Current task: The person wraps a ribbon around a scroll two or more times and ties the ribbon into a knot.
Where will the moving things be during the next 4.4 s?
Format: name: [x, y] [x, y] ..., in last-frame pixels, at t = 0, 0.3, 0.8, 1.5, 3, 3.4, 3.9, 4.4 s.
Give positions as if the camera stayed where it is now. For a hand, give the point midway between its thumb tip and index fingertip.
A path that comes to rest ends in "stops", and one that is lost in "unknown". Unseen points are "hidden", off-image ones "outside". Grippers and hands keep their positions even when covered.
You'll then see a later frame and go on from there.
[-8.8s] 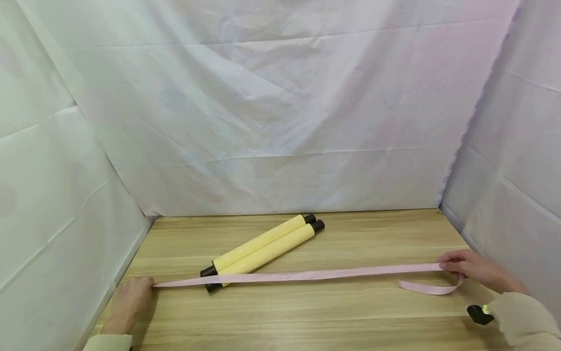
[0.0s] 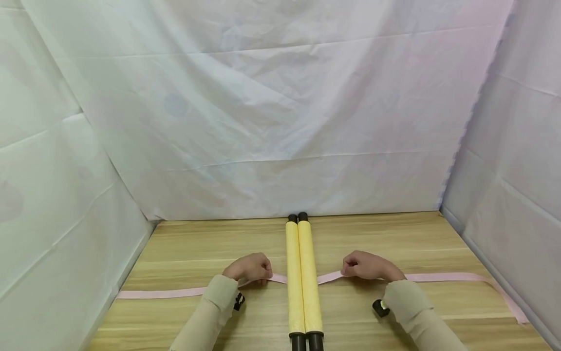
pink ribbon: [323, 280] [322, 278] [322, 279] [320, 273] [302, 263] stops
left hand: [270, 280] [269, 278] [270, 274] [293, 261] unknown
right hand: [347, 277] [349, 274] [352, 277] [328, 263] [306, 261] [307, 259] [299, 255] [299, 259]

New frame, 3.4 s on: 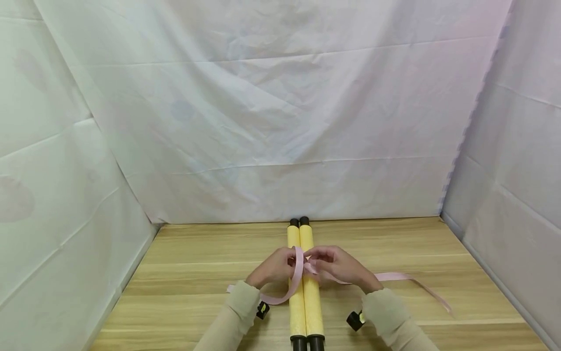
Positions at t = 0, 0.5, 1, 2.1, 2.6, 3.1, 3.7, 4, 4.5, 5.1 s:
left hand: [305, 273] [301, 271] [298, 272] [288, 246] [296, 256] [303, 267] [305, 274] [303, 264] [288, 270] [289, 268]
right hand: [309, 261] [301, 258] [301, 262] [329, 246] [329, 245] [330, 246] [329, 249] stops

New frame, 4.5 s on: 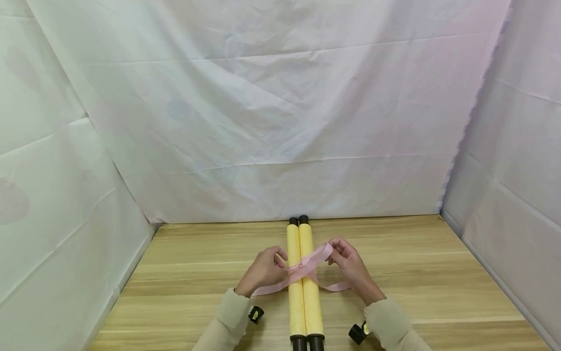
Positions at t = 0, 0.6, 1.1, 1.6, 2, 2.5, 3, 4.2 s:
left hand: [287, 270] [287, 267] [297, 272] [289, 258] [285, 261] [277, 278] [268, 261] [229, 264]
right hand: [328, 250] [331, 251] [330, 253] [331, 253] [332, 252] [334, 247] [346, 239] [391, 243]

